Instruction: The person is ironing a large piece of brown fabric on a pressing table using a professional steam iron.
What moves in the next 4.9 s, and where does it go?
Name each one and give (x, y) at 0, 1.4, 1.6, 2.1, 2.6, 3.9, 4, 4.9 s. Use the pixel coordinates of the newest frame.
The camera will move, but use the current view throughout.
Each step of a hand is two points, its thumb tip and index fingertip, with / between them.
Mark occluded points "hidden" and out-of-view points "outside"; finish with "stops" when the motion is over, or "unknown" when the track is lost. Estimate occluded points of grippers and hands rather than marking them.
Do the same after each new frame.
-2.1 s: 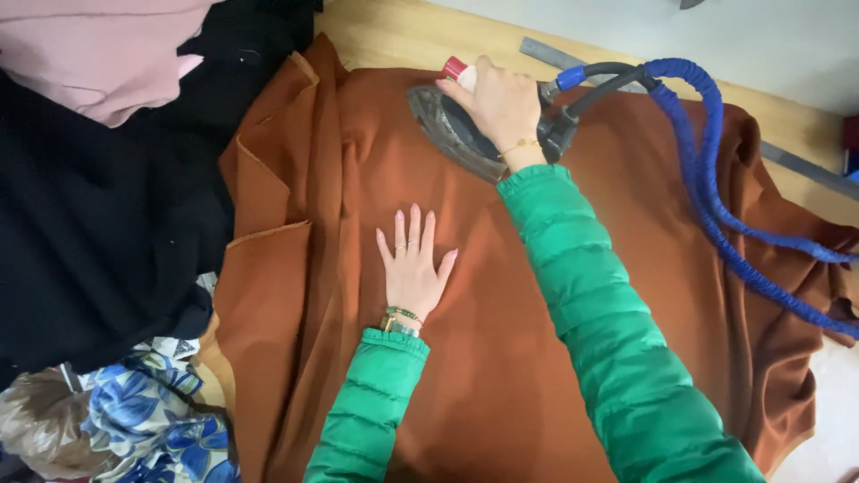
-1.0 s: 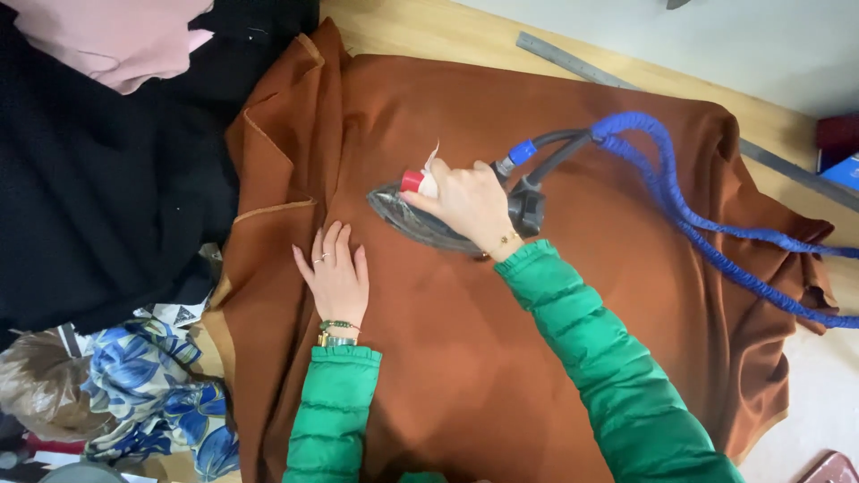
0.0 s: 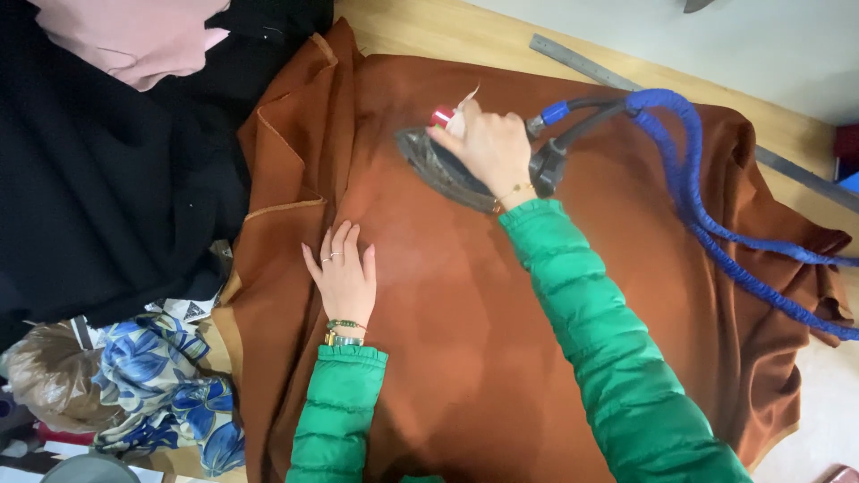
steam iron with blue hose: (481, 164) (575, 234) (568, 238) (579, 157) (589, 127) (625, 275) (632, 254) (638, 223)
left hand: (371, 245)/(355, 227) (375, 246)/(357, 227) (376, 247)/(357, 227) (375, 245)/(358, 226) (373, 246)/(358, 226) (461, 271)/(445, 235) stops
right hand: (429, 134)/(469, 120) (536, 212)/(573, 195) (526, 223)/(562, 207) (539, 125)/(578, 110) (554, 86)/(589, 91) (595, 234)/(632, 248) (605, 206)/(643, 219) (622, 172)/(653, 189)

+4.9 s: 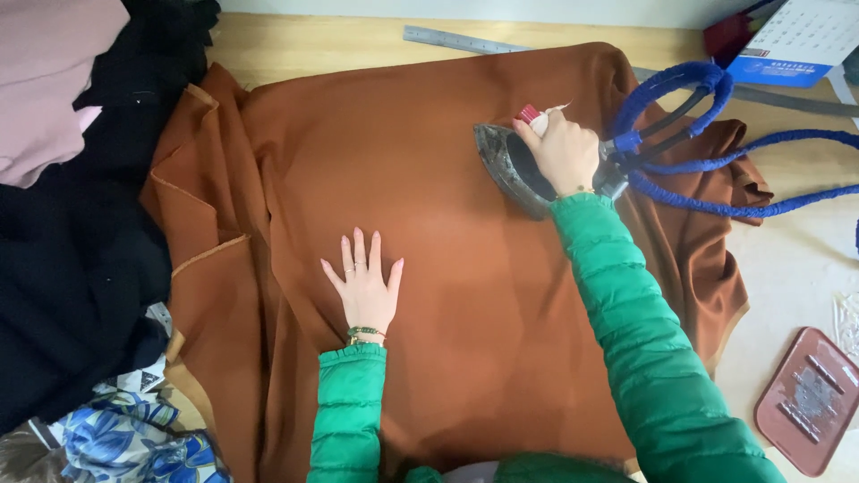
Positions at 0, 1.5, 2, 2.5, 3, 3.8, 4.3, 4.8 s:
steam iron with blue hose: (546, 166) (506, 116) (505, 112) (495, 191) (463, 143) (473, 109) (492, 103) (535, 109)
right hand: (515, 125)/(549, 132) (467, 71)/(506, 80) (468, 71)/(507, 77) (450, 168)/(485, 158) (415, 113)/(452, 105) (433, 63)/(473, 67) (452, 55)/(495, 57) (503, 59)/(539, 69)

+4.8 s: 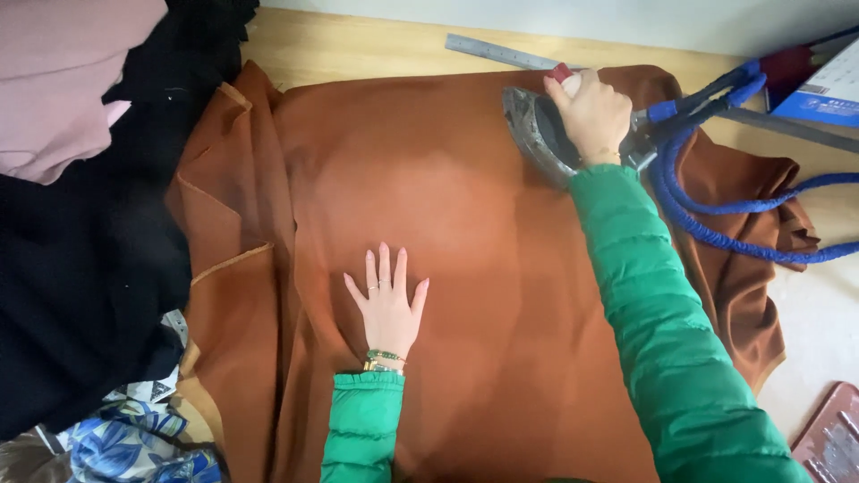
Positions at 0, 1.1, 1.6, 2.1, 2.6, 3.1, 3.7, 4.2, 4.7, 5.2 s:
steam iron with blue hose: (574, 133) (449, 136) (479, 130) (533, 143) (555, 309) (605, 275) (600, 204) (600, 205) (601, 204) (594, 237)
right hand: (546, 79)/(582, 92) (398, 96)/(445, 88) (432, 85)/(482, 61) (495, 97)/(532, 105) (509, 290)/(545, 270) (568, 239)/(608, 238) (571, 159)/(609, 163) (569, 159)/(610, 162) (570, 159)/(611, 164) (560, 197)/(600, 197)

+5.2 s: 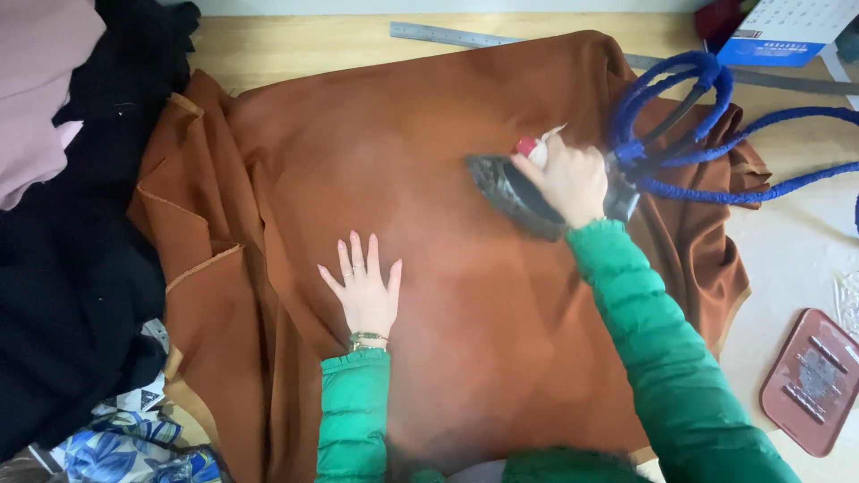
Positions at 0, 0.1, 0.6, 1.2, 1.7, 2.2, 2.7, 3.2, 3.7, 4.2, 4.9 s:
steam iron with blue hose: (550, 193) (546, 206) (526, 162) (498, 183) (498, 178) (508, 162) (546, 322) (558, 239) (587, 248) (673, 378) (706, 449)
left hand: (399, 261)/(375, 236) (399, 261)/(374, 236) (399, 257)/(373, 233) (395, 254)/(370, 230) (363, 231)/(338, 211) (368, 238)/(339, 213) (433, 360)/(403, 328) (527, 419)/(505, 380) (695, 423)/(677, 374) (717, 433)/(703, 400) (732, 466)/(719, 440)
right hand: (513, 158)/(551, 154) (507, 175)/(544, 168) (487, 130)/(524, 124) (451, 160)/(487, 149) (451, 159)/(488, 144) (464, 137)/(498, 122) (502, 320)/(528, 272) (512, 233)/(537, 203) (546, 259)/(560, 224) (639, 407)/(646, 369) (667, 471)/(678, 435)

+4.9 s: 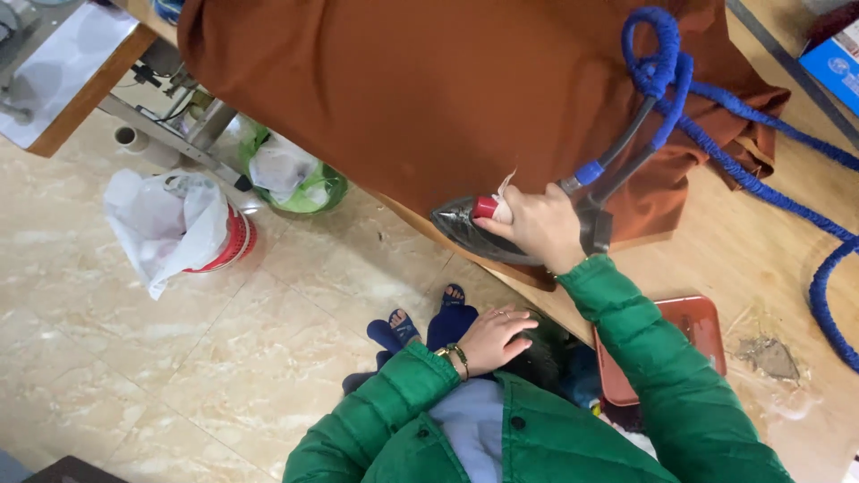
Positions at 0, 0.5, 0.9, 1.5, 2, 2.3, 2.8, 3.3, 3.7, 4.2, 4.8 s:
steam iron with blue hose: (521, 229) (521, 225) (540, 165) (520, 215) (520, 216) (519, 203) (475, 185) (464, 175) (467, 175) (523, 200) (553, 112)
left hand: (531, 342)/(540, 324) (548, 334)/(558, 319) (549, 335)/(556, 318) (549, 335)/(556, 319) (546, 339)/(552, 320) (545, 339)/(552, 320) (550, 331)/(557, 314) (541, 315)/(550, 296) (544, 317)/(551, 301) (542, 301)/(550, 281) (545, 300)/(547, 278)
right hand: (477, 221)/(510, 204) (479, 218)/(512, 202) (496, 145)/(534, 132) (475, 206)/(509, 192) (479, 210)/(510, 192) (476, 198)/(509, 179) (427, 177)/(461, 158) (417, 170)/(450, 148) (420, 172)/(451, 147) (478, 192)/(515, 176) (514, 87)/(553, 75)

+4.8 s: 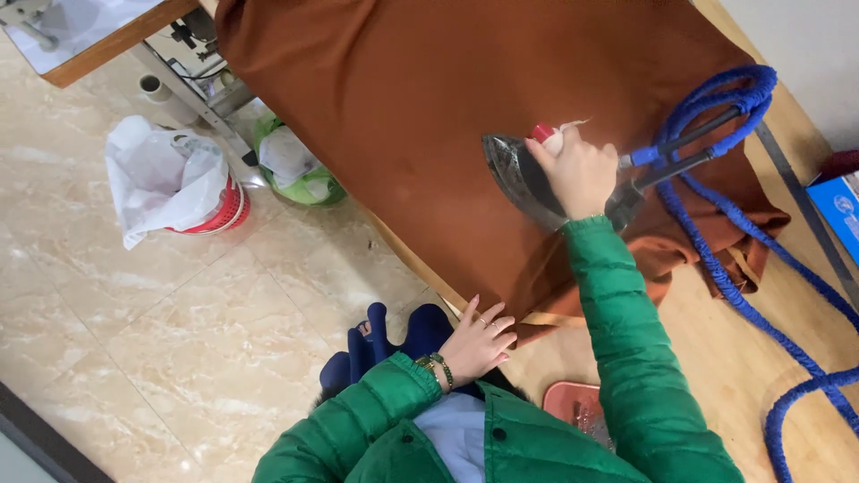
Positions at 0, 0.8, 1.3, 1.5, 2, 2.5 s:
steam iron with blue hose: (558, 178) (557, 173) (589, 118) (579, 126) (522, 172) (515, 214)
left hand: (507, 357)/(514, 336) (498, 288)/(509, 248) (447, 230)/(462, 188) (437, 208)/(450, 165) (411, 149)/(412, 110) (403, 148)/(405, 110)
right hand: (527, 144)/(567, 143) (526, 140)/(565, 138) (571, 78)/(610, 85) (560, 88)/(598, 96) (496, 143)/(534, 157) (500, 203)/(520, 183)

